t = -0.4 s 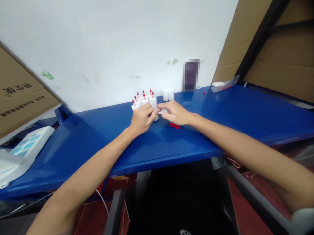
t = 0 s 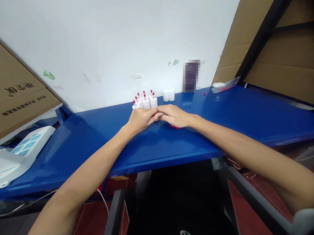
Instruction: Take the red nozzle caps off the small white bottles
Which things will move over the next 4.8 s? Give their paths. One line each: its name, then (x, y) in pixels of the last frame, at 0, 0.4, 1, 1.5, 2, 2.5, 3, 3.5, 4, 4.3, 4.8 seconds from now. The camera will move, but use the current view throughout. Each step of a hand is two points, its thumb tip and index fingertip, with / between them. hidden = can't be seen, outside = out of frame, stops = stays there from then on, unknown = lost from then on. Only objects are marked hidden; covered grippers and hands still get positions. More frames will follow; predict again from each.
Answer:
white nozzle cap with red tip: (163, 113) (163, 114) (165, 117) (164, 116) (165, 108) (166, 102) (165, 102) (164, 113) stops
left hand: (160, 114)/(155, 116) (161, 116)/(156, 116) (162, 120)/(156, 120) (161, 119)/(157, 120) (161, 116)/(155, 122) (165, 123)/(161, 126) (165, 126)/(155, 128) (165, 126)/(154, 129) (166, 121)/(156, 122) (163, 121)/(155, 120) (163, 120)/(155, 121)
right hand: (159, 117)/(158, 119) (161, 117)/(161, 118) (155, 120)/(162, 120) (159, 119)/(163, 121) (165, 105)/(170, 111) (165, 107)/(162, 100) (162, 106)/(163, 101) (163, 117)/(163, 112) (162, 108)/(170, 118) (156, 122)/(163, 127) (157, 121)/(152, 115)

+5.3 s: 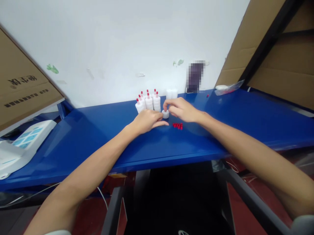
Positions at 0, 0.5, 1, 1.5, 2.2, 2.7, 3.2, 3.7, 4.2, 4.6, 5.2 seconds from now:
white nozzle cap with red tip: hidden (173, 101) (169, 101) (166, 110) hidden hidden (167, 110) stops
white nozzle cap with red tip: hidden hidden hidden hidden hidden hidden hidden (174, 105) (170, 100) (167, 99) (167, 105)
left hand: (169, 126)/(157, 124) (168, 128)/(160, 126) (165, 123)/(165, 124) (164, 121)/(167, 119) (166, 114)/(165, 113) (167, 119)/(168, 113) (168, 122)/(169, 119) (168, 126)/(168, 127) stops
right hand: (169, 110)/(167, 113) (172, 105)/(167, 100) (166, 103)/(167, 104) (168, 106)/(165, 103) (166, 116)/(158, 104) (166, 114)/(161, 110) (172, 104)/(174, 103) (173, 102)/(174, 108) (174, 98)/(167, 98) (167, 99)/(166, 97) (165, 103)/(167, 99)

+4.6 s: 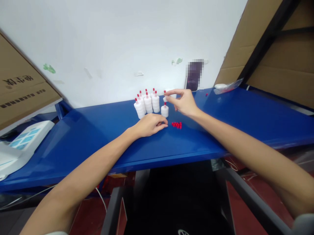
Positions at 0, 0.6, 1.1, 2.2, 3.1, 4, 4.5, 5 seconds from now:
white nozzle cap with red tip: (166, 99) (166, 105) (167, 106) hidden hidden hidden hidden hidden
left hand: (167, 125)/(167, 126) (167, 125)/(167, 127) (164, 117)/(170, 116) (170, 114)/(172, 113) (172, 117)/(173, 109) (159, 101)/(155, 99) (154, 99)/(151, 97) (156, 103)/(154, 100)
right hand: (165, 98)/(164, 96) (164, 102)/(166, 98) (164, 106)/(165, 97) (167, 96)/(165, 97) (165, 91)/(161, 91) (162, 108)/(157, 97) (159, 104)/(161, 102) (159, 108)/(159, 107)

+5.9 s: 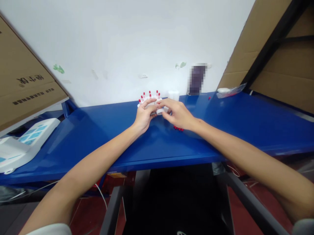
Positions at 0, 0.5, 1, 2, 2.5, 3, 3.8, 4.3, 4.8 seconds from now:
white nozzle cap with red tip: (160, 111) (171, 97) (171, 97) (160, 106) (158, 106) hidden hidden hidden hidden
stack of white nozzle caps: (176, 96) (176, 96) (176, 96) (176, 96) (176, 96) (176, 96) (179, 99) (174, 103) (174, 104)
left hand: (159, 106)/(156, 100) (162, 112)/(165, 112) (169, 124)/(173, 125) (173, 126)/(176, 129) (171, 124)/(171, 124) (168, 119)/(166, 119) (171, 127)/(173, 124) (178, 132)/(174, 126) (178, 129)/(174, 127)
right hand: (163, 112)/(157, 110) (171, 96)/(169, 96) (174, 96)/(171, 96) (165, 108)/(157, 105) (164, 110)/(156, 107) (183, 98)/(183, 99) (178, 94)/(179, 95) (171, 99)/(173, 102) (170, 100)/(170, 104)

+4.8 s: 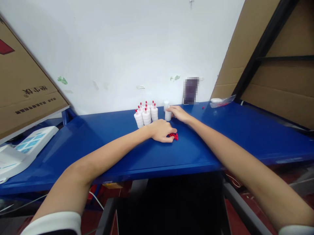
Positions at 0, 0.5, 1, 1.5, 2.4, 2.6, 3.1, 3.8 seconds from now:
stack of white nozzle caps: (168, 114) (169, 115) (168, 115) (165, 116) (156, 121) (157, 122) (158, 121) hidden
left hand: (174, 138)/(171, 135) (174, 138)/(170, 137) (171, 139)/(162, 140) (166, 138)/(156, 142) (153, 123)/(147, 127) (153, 124)/(146, 128) (153, 123)/(148, 128) (162, 136)/(151, 141)
right hand: (166, 109)/(167, 113) (166, 109)/(166, 113) (164, 109)/(166, 114) (161, 115)/(162, 118) (154, 124)/(153, 121) (154, 125)/(153, 122) (155, 125)/(155, 123) (155, 120)/(166, 124)

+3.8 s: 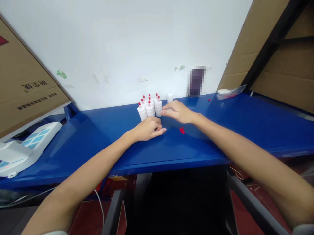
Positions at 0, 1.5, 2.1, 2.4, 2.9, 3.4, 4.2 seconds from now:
left hand: (166, 130)/(155, 135) (166, 126)/(162, 131) (162, 120)/(156, 125) (162, 121)/(162, 123) (162, 122)/(157, 125) (163, 120)/(154, 125) (161, 117)/(155, 124)
right hand: (159, 113)/(170, 118) (172, 117)/(171, 117) (161, 115)/(170, 121) (157, 116)/(168, 125) (158, 122)/(166, 127) (160, 117)/(169, 123) (159, 110)/(160, 112)

